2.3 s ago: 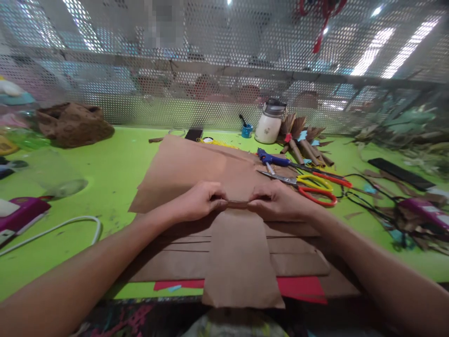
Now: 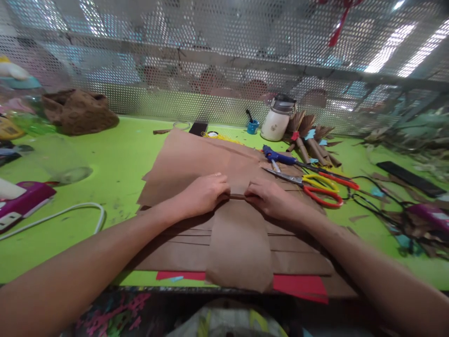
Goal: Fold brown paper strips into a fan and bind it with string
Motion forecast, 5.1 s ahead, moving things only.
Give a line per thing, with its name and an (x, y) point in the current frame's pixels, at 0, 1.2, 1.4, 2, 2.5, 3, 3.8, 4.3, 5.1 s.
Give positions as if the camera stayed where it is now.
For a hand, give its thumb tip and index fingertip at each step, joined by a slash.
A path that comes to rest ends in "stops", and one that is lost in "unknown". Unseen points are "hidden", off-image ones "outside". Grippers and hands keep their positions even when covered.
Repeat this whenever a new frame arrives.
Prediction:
brown paper strip: (239, 241) (239, 242) (241, 245) (240, 248) (239, 256) (256, 248) (259, 236) (269, 243) (302, 256)
left hand: (228, 195)/(225, 199) (222, 200)/(223, 204) (229, 192)/(220, 201) (242, 198)/(228, 208) (243, 201)/(244, 206) (240, 204)/(236, 210) (239, 197)/(229, 207) (242, 200)/(226, 215) (243, 195)/(246, 199)
right hand: (248, 198)/(247, 202) (260, 211)/(254, 211) (257, 208)/(254, 208) (251, 207)/(245, 202) (248, 200)/(250, 215) (253, 201)/(253, 206) (262, 190)/(257, 193) (271, 184)/(263, 193) (261, 200)/(255, 201)

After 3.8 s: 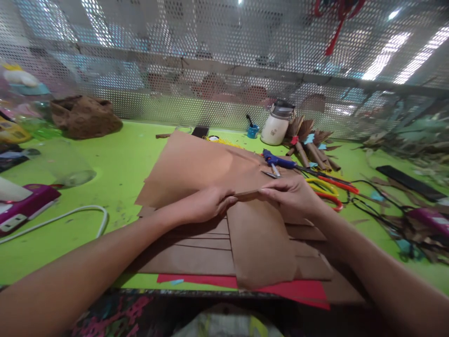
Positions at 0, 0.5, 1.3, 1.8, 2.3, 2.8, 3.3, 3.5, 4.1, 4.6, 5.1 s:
brown paper strip: (260, 239) (269, 246) (302, 259) (239, 240) (252, 238) (252, 239) (252, 240) (252, 240) (246, 245) (247, 248) (244, 257)
left hand: (239, 200)/(230, 210) (243, 203)/(227, 218) (244, 198)/(247, 202) (238, 196)/(241, 194) (235, 200)/(232, 202) (234, 200)/(230, 205) (235, 206)/(230, 210) (233, 204)/(230, 208) (240, 199)/(225, 211) (240, 205)/(239, 212) (240, 214)/(241, 216)
right hand: (262, 193)/(258, 197) (271, 188)/(263, 197) (261, 203)/(256, 204) (251, 202)/(245, 203) (247, 202)/(247, 204) (258, 206)/(257, 210) (267, 209)/(262, 212) (267, 210)/(260, 209) (259, 207)/(255, 208) (255, 209)/(243, 196) (247, 215)/(244, 217)

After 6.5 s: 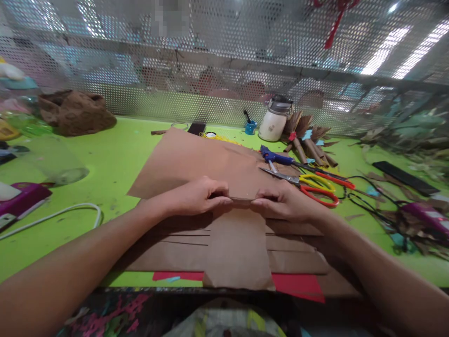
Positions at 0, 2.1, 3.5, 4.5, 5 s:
right hand: (256, 204)/(262, 212) (245, 198)/(245, 206) (247, 202)/(246, 205) (255, 207)/(253, 207) (254, 207)/(251, 209)

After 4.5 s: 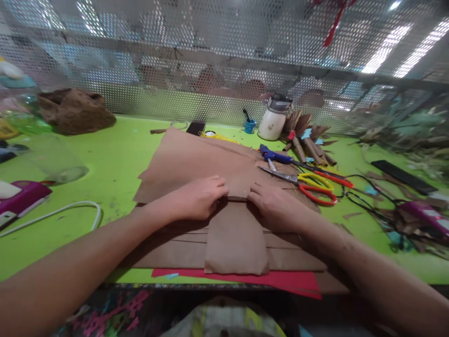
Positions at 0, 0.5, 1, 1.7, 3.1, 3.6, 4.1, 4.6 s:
brown paper strip: (236, 236) (235, 237) (225, 241) (236, 247) (246, 236) (244, 230) (254, 268) (224, 238)
left hand: (221, 201)/(222, 204) (231, 192)/(210, 203) (231, 201)/(226, 208) (234, 208)/(234, 214) (234, 203)/(225, 208) (231, 197)/(227, 204) (242, 219)/(241, 226) (233, 183)/(239, 192)
right hand: (253, 206)/(251, 205) (252, 206)/(249, 207) (250, 206)/(245, 204) (246, 207)/(250, 211) (249, 200)/(246, 203) (259, 190)/(259, 202) (260, 230)/(243, 222) (249, 205)/(241, 207)

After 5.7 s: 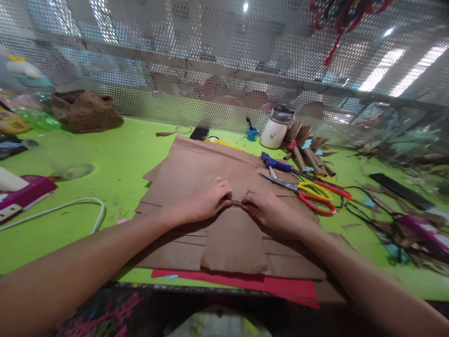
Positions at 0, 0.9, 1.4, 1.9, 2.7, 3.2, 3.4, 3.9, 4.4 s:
left hand: (233, 203)/(229, 204) (223, 204)/(226, 210) (226, 208)/(227, 212) unknown
right hand: (246, 206)/(244, 210) (255, 215)/(252, 215) (255, 219)/(253, 215) (260, 224)/(255, 217) (253, 212)/(240, 203) (245, 210)/(242, 217) (246, 211)/(243, 217) (250, 210)/(247, 218) (254, 209)/(262, 220)

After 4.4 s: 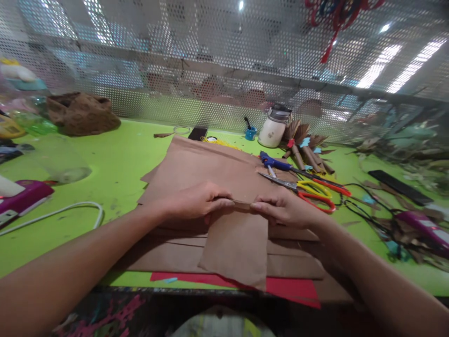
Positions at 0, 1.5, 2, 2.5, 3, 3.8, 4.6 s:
brown paper strip: (237, 243) (223, 220) (230, 235) (237, 233) (241, 233) (241, 232) (238, 234)
left hand: (235, 205)/(230, 215) (232, 182)/(234, 188) (234, 198)/(236, 200) (233, 203)/(228, 204) (233, 203)/(229, 202) (224, 204)/(227, 209) (234, 195)/(219, 210)
right hand: (254, 209)/(261, 220) (251, 208)/(236, 208) (241, 201)/(237, 207) (238, 203)/(240, 204) (247, 206)/(244, 209) (263, 216)/(253, 213) (251, 209)/(246, 205)

